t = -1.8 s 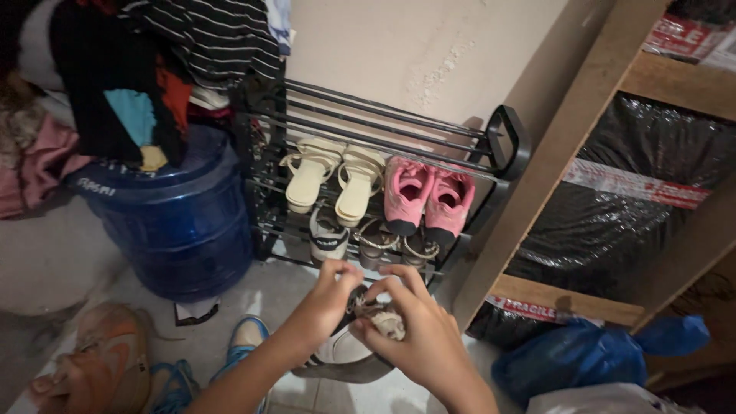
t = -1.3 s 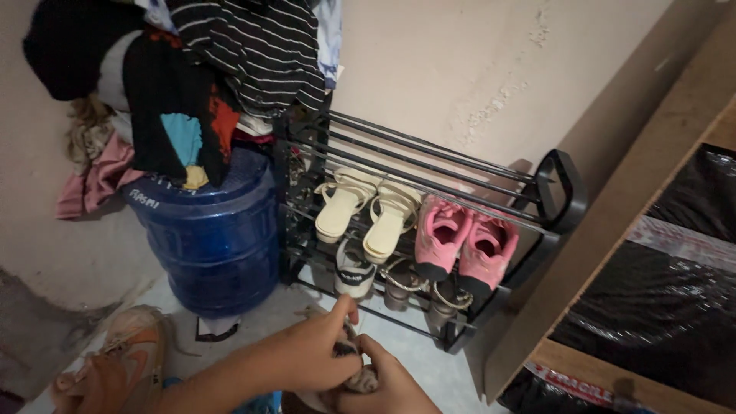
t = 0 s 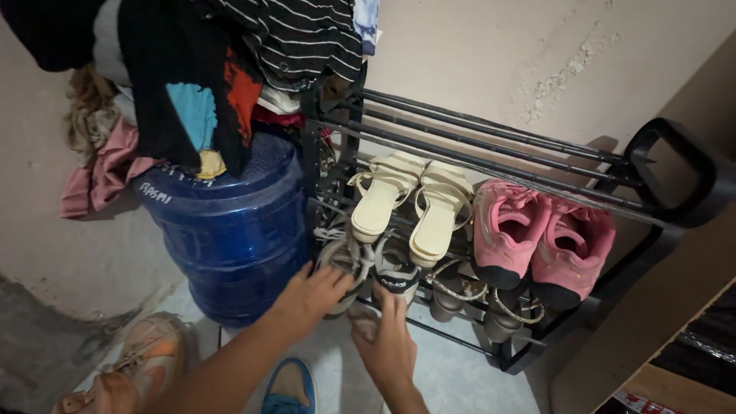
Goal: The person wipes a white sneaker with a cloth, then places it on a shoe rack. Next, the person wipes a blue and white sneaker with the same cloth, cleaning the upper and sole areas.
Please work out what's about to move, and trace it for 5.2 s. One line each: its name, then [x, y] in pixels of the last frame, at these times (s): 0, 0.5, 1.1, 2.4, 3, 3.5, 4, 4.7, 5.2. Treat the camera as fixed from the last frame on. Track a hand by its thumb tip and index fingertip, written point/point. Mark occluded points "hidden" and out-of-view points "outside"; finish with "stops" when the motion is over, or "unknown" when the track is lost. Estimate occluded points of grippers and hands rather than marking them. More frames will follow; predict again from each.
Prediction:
crumpled grey cloth: [365, 323] [372, 333] [368, 358] [341, 398] outside outside outside outside outside
blue and white high-top sneaker: [289, 392] [289, 392] [289, 392] [303, 406] [335, 393] [326, 411] [331, 401] [339, 374] [354, 400]
left hand: [326, 300]/[350, 278] [321, 275]/[333, 245] [307, 343]/[304, 309] [295, 399]/[303, 370] [336, 359]/[343, 344] [329, 373]/[329, 359] [328, 396]/[334, 383] [345, 377]/[347, 361] [363, 356]/[332, 330]
right hand: [354, 334]/[373, 287] [359, 327]/[411, 279] [361, 367]/[371, 308] outside/[344, 393] outside/[376, 407] [356, 391]/[367, 385] [354, 393]/[364, 385] [342, 396]/[372, 401] [382, 377]/[402, 399]

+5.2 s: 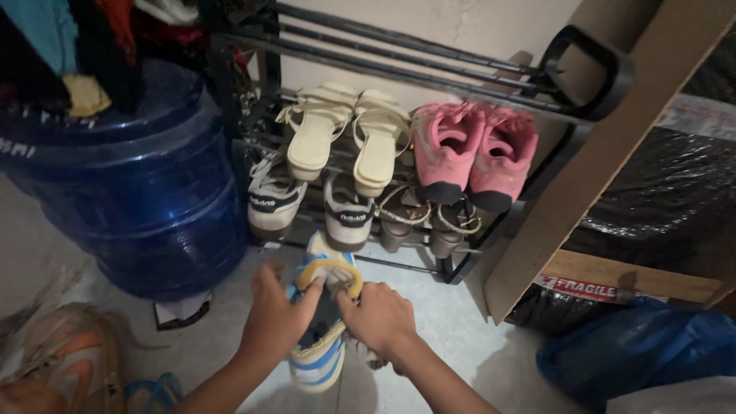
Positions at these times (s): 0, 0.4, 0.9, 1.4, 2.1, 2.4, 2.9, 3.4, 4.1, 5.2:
crumpled grey cloth: [368, 354] [374, 367] [354, 359] [332, 351] [400, 257] [386, 310] [425, 252] [414, 263] [432, 217] [450, 228]
blue and white high-top sneaker: [321, 316] [319, 328] [294, 307] [299, 287] [327, 315] [339, 253] [358, 250] [342, 248] [340, 229] [360, 220]
left hand: [320, 280]/[283, 264] [315, 310]/[297, 276] [309, 288]/[322, 307] [272, 290]/[295, 294] [324, 336]/[326, 316] [321, 287]/[328, 274] [384, 360]/[355, 264] [329, 344]/[340, 320] [307, 292]/[317, 279] [337, 262]/[350, 259]
right hand: [342, 295]/[363, 311] [340, 301]/[361, 326] [314, 325]/[329, 327] [306, 378]/[329, 342] [407, 261]/[417, 248] [378, 296]/[390, 278] [425, 246]/[431, 223] [396, 252]/[394, 224] [438, 233]/[448, 216] [444, 214]/[471, 189]

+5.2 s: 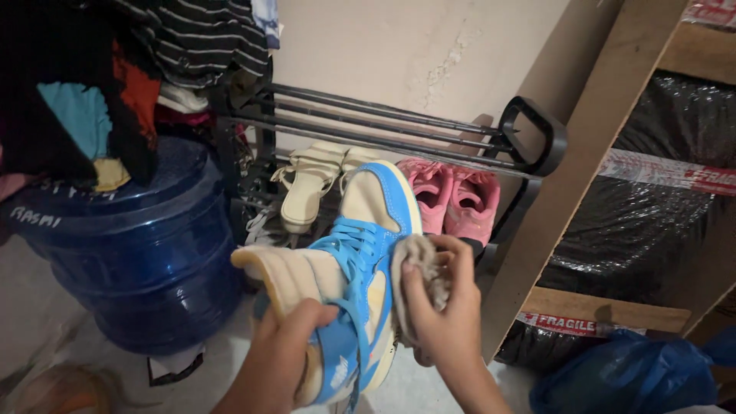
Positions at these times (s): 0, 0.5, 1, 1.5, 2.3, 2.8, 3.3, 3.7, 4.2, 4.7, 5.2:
crumpled grey cloth: [419, 279] [465, 190] [459, 227] [442, 192] [531, 137] [533, 261] [508, 404] outside [533, 370] [466, 346] [408, 366]
blue and white high-top sneaker: [345, 276] [390, 227] [388, 226] [370, 236] [443, 234] [423, 328] [404, 345] outside outside [351, 381] [301, 345]
left hand: [325, 313]/[338, 310] [369, 255]/[379, 240] [356, 229]/[367, 229] [343, 219]/[361, 212] [421, 164]/[437, 168] [393, 296]/[407, 283] [374, 321]/[389, 299] [386, 389]/[411, 367] outside/[371, 373] [303, 373]/[319, 329] [265, 345]/[285, 324]
right hand: [413, 268]/[433, 246] [457, 198]/[467, 184] [458, 222]/[473, 208] [435, 196]/[438, 177] [511, 157]/[502, 127] [507, 288]/[519, 256] [500, 408]/[500, 371] outside [512, 389]/[513, 340] [453, 370]/[460, 320] [391, 378]/[406, 342]

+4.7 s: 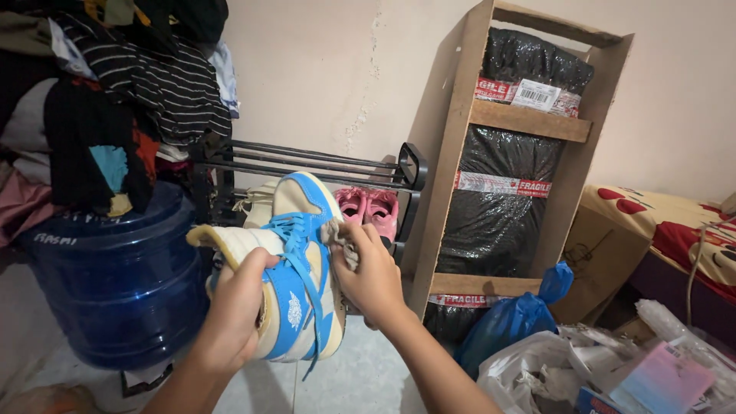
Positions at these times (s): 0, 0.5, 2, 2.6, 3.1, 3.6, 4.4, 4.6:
crumpled grey cloth: [340, 241] [320, 262] [357, 237] [349, 275] [367, 245] [353, 274] [366, 277] [360, 308]
blue and white high-top sneaker: [292, 267] [268, 265] [320, 267] [319, 278] [331, 293] [308, 290] [309, 294] [307, 297]
left hand: [270, 257]/[276, 248] [250, 260]/[259, 258] [308, 262]/[317, 257] [307, 271]/[312, 260] [319, 280]/[329, 273] [283, 290]/[298, 290] [275, 301]/[293, 301] [276, 307]/[294, 305]
right hand: [334, 250]/[338, 232] [312, 267]/[319, 251] [352, 241]/[359, 233] [338, 272]/[344, 264] [363, 244]/[371, 236] [351, 272]/[362, 259] [363, 270]/[372, 269] [354, 299]/[364, 293]

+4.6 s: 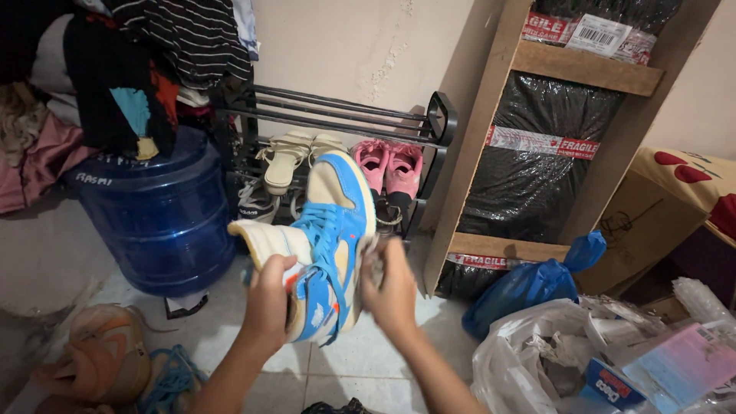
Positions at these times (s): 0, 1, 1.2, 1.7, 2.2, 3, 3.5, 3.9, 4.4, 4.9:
crumpled grey cloth: [373, 262] [375, 201] [385, 177] [404, 189] [450, 174] [475, 138] [467, 140] [439, 188] [452, 134] [378, 279]
blue and white high-top sneaker: [319, 247] [324, 235] [336, 232] [342, 200] [373, 201] [401, 226] [380, 208] [361, 188] [343, 232] [311, 225]
left hand: [286, 255]/[305, 254] [289, 232]/[312, 227] [343, 249]/[348, 234] [332, 203]/[327, 182] [354, 193]/[360, 182] [399, 254]/[374, 203] [372, 221]/[360, 184] [361, 194]/[361, 173] [317, 240]/[326, 220] [299, 231]/[302, 212]
right hand: [367, 252]/[378, 247] [371, 208]/[379, 193] [381, 183]/[390, 171] [399, 192]/[411, 168] [446, 181]/[455, 162] [469, 146]/[478, 133] [458, 149]/[476, 133] [426, 211]/[439, 187] [437, 143]/[447, 115] [377, 288]/[381, 261]

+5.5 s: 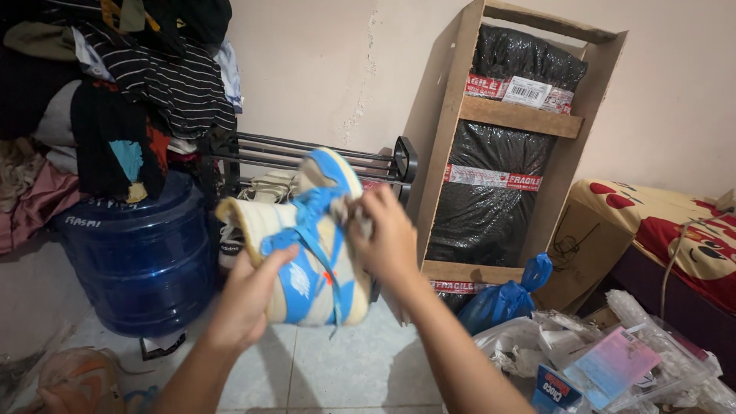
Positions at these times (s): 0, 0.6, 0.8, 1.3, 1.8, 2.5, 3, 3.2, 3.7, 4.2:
crumpled grey cloth: [350, 216] [376, 217] [349, 270] [355, 290] [370, 287] [413, 206] [407, 210] [393, 263] [397, 257] [413, 241]
blue and white high-top sneaker: [307, 241] [318, 262] [312, 246] [311, 256] [325, 250] [366, 253] [353, 240] [341, 230] [339, 219] [347, 214]
left hand: [291, 248]/[293, 229] [303, 268]/[306, 248] [299, 256]/[302, 235] [302, 262]/[301, 242] [309, 265]/[310, 243] [352, 255]/[349, 235] [336, 245]/[333, 220] [330, 242]/[323, 215] [334, 231]/[325, 204] [342, 230]/[333, 203]
right hand: [351, 226]/[351, 209] [367, 223]/[366, 208] [358, 284]/[348, 258] [365, 308]/[348, 278] [374, 297]/[368, 269] [409, 214]/[410, 197] [401, 220]/[406, 202] [387, 274]/[390, 253] [391, 265]/[396, 245] [402, 237]/[408, 219]

